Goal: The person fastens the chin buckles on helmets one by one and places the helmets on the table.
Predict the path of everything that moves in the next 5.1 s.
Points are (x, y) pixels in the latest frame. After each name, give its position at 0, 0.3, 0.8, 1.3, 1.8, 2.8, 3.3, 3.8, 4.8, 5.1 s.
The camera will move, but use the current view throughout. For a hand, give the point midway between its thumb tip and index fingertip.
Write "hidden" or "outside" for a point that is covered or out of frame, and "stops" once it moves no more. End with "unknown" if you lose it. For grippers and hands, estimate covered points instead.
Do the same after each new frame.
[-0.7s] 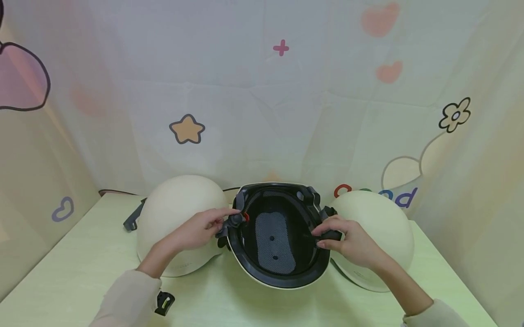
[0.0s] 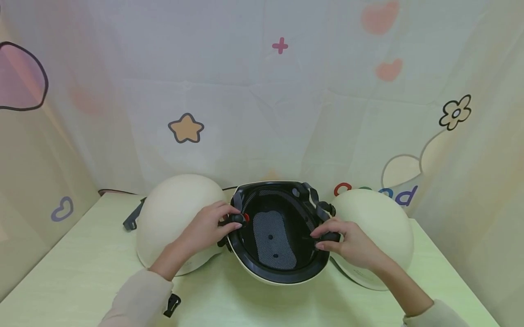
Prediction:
left hand: (245, 217) (245, 213) (244, 217) (241, 215) (249, 211) (249, 229) (250, 225) (266, 219) (273, 227) (273, 225)
right hand: (313, 237) (312, 237) (314, 238) (317, 234) (319, 227) (315, 234) (321, 228) (311, 215) (297, 225) (297, 224)

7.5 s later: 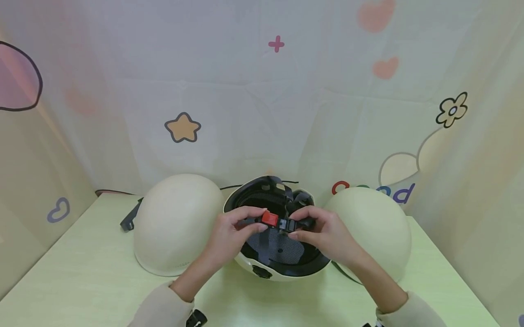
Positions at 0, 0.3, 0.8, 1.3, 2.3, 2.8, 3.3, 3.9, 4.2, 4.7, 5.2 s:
left hand: (269, 217) (270, 216) (271, 216) (270, 217) (275, 217) (274, 223) (262, 228) (245, 235) (243, 239) (241, 241) (243, 245)
right hand: (291, 225) (292, 227) (293, 225) (293, 227) (288, 224) (290, 226) (297, 235) (311, 235) (315, 233) (316, 237) (291, 255)

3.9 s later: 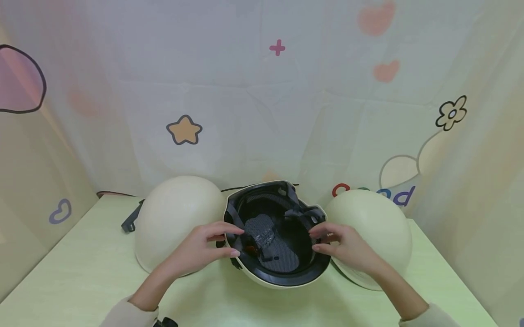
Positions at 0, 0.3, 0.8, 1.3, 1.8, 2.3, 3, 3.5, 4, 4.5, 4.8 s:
cream helmet with black lining: (277, 234) (276, 235) (276, 235) (277, 233) (277, 233) (280, 231) (282, 225) (282, 224) (284, 227) (287, 228) (291, 228)
left hand: (246, 237) (244, 241) (242, 243) (244, 247) (239, 240) (236, 240) (250, 230) stops
right hand: (311, 236) (316, 235) (316, 239) (291, 256) (283, 268) (288, 246) (302, 228) (302, 226) (310, 219) (315, 210) (321, 207)

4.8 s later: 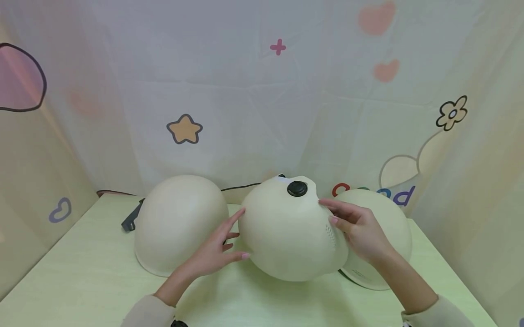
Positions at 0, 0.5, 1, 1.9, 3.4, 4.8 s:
cream helmet with black lining: (292, 228) (298, 225) (306, 221) (311, 220) (282, 226) (278, 228)
left hand: (251, 226) (255, 229) (262, 233) (268, 237) (250, 224) (250, 223)
right hand: (322, 207) (331, 204) (341, 201) (350, 215) (318, 235) (312, 240)

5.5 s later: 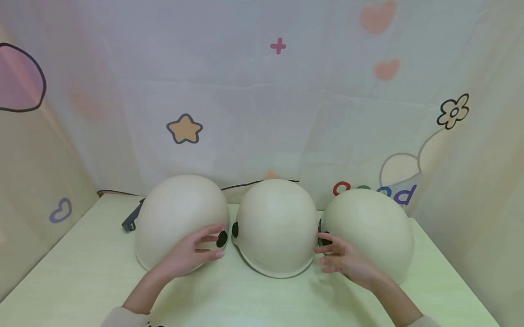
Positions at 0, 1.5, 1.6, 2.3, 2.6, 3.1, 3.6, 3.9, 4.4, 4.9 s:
left hand: (229, 233) (154, 234) (153, 234) (150, 240) (150, 239) (150, 239) (152, 238) stops
right hand: (317, 240) (269, 245) (266, 246) (233, 253) (228, 250) (229, 239) (220, 250) (216, 253) (214, 256) (213, 251)

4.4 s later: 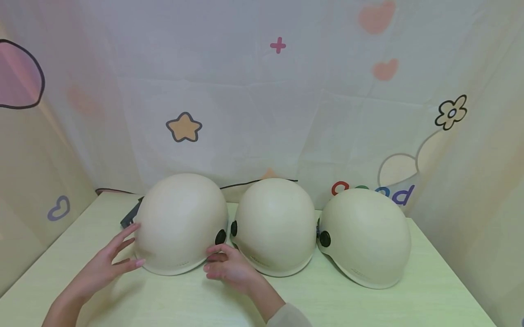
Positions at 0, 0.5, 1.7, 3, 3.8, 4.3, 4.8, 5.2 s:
left hand: (152, 234) (151, 232) (155, 232) (166, 226) (174, 219) (175, 219) (175, 217) (178, 210)
right hand: (213, 254) (212, 249) (218, 228) (214, 226) (206, 239) (205, 243) (210, 254) (211, 257)

